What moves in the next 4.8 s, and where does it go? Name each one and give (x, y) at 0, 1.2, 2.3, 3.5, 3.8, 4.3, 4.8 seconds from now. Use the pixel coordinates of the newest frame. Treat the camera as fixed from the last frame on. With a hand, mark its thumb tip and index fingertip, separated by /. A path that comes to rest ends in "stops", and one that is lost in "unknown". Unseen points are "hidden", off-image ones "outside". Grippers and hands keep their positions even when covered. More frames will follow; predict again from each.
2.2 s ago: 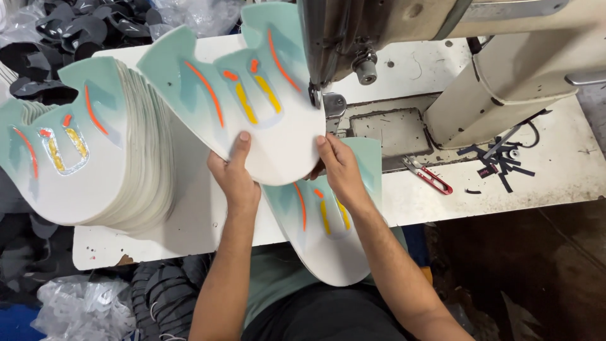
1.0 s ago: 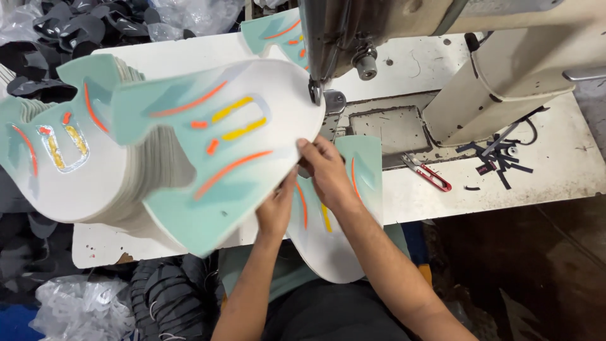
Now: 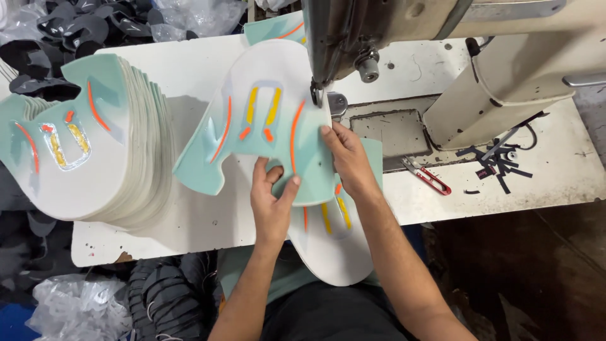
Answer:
mint and white shoe upper: (263, 106) (261, 35) (279, 77) (279, 77) (279, 77) (279, 77) (284, 55)
mint and white shoe upper: (335, 215) (335, 215) (326, 216) (275, 222) (274, 208) (272, 204) (274, 198)
silver sewing machine lever: (585, 81) (549, 94) hidden (562, 89) (562, 89) (550, 95) (570, 81)
left hand: (299, 177)/(272, 145) (290, 85)/(268, 62) (299, 255)/(278, 226) (250, 254)/(247, 224) (247, 234)/(241, 212) (247, 229)/(237, 206) (252, 220)/(237, 199)
right hand: (325, 127)/(311, 128) (514, 96)/(554, 80) (366, 194)/(385, 165) (319, 125)/(309, 143) (403, 116)/(400, 107) (511, 102)/(558, 80) (317, 70)/(319, 55)

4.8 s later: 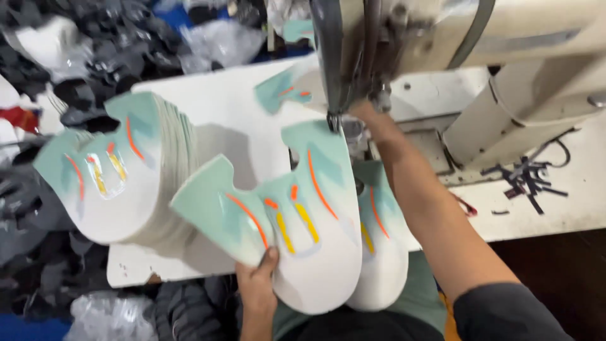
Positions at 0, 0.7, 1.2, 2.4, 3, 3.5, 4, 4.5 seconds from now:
mint and white shoe upper: (303, 87) (327, 95) stops
mint and white shoe upper: (296, 227) (287, 224) (284, 200) (259, 203) (292, 199) (300, 200) (301, 166) (296, 141)
left hand: (275, 248)/(261, 227) (261, 244)/(256, 226) (257, 221)/(250, 204) (267, 218)/(253, 193) (265, 225)/(253, 207) (278, 223)/(267, 203) (280, 190)/(265, 173) (277, 165)/(259, 152)
right hand: (334, 99)/(336, 84) (345, 188)/(335, 199) (341, 167)/(332, 179) (314, 215)/(313, 212) (362, 217)/(346, 225) (358, 205)/(353, 217) (361, 169)/(353, 180) (358, 168)/(344, 173)

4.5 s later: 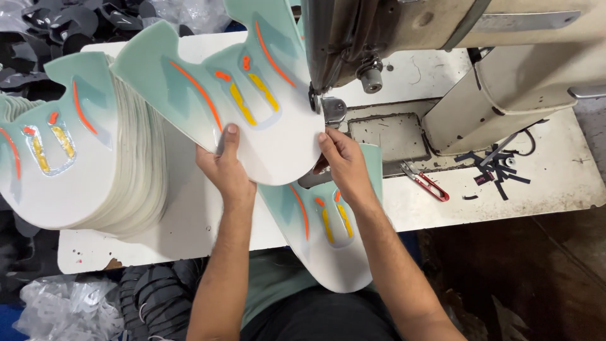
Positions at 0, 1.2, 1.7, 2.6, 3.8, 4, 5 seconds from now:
mint and white shoe upper: (254, 99) (235, 127) (258, 148) (254, 96) (258, 52) (266, 85) (266, 85)
mint and white shoe upper: (336, 224) (336, 224) (336, 224) (336, 224) (336, 224) (336, 224) (302, 238)
silver sewing machine lever: (588, 92) (588, 92) (588, 92) (588, 92) (568, 112) (581, 94) (581, 94)
left hand: (233, 125)/(214, 110) (272, 190)/(261, 181) (277, 240)/(261, 207) (293, 159)/(266, 140) (288, 98)/(270, 83) (266, 162)/(259, 146) (293, 279)/(285, 248)
right hand: (322, 133)/(308, 138) (307, 146)/(298, 149) (317, 139)/(305, 137) (324, 142)/(315, 145) (518, 106)/(565, 95) (481, 176)/(486, 141) (350, 178)/(341, 174)

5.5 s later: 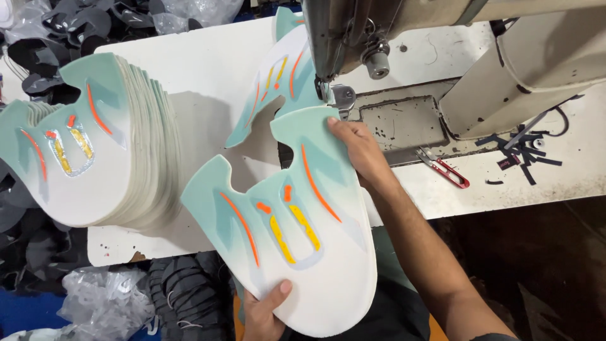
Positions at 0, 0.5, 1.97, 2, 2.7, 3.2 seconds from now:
mint and white shoe upper: (294, 232) (286, 210) (271, 208) (271, 208) (271, 172) (267, 124)
left hand: (287, 284)/(271, 245) (276, 252)/(266, 221) (253, 242)/(247, 220) (254, 241)/(248, 219) (246, 198)/(238, 177) (241, 150)/(230, 133)
right hand: (332, 121)/(321, 141) (344, 127)/(338, 133) (370, 115)/(353, 128) (360, 133)/(345, 143) (331, 129)/(317, 136) (335, 149)/(322, 157)

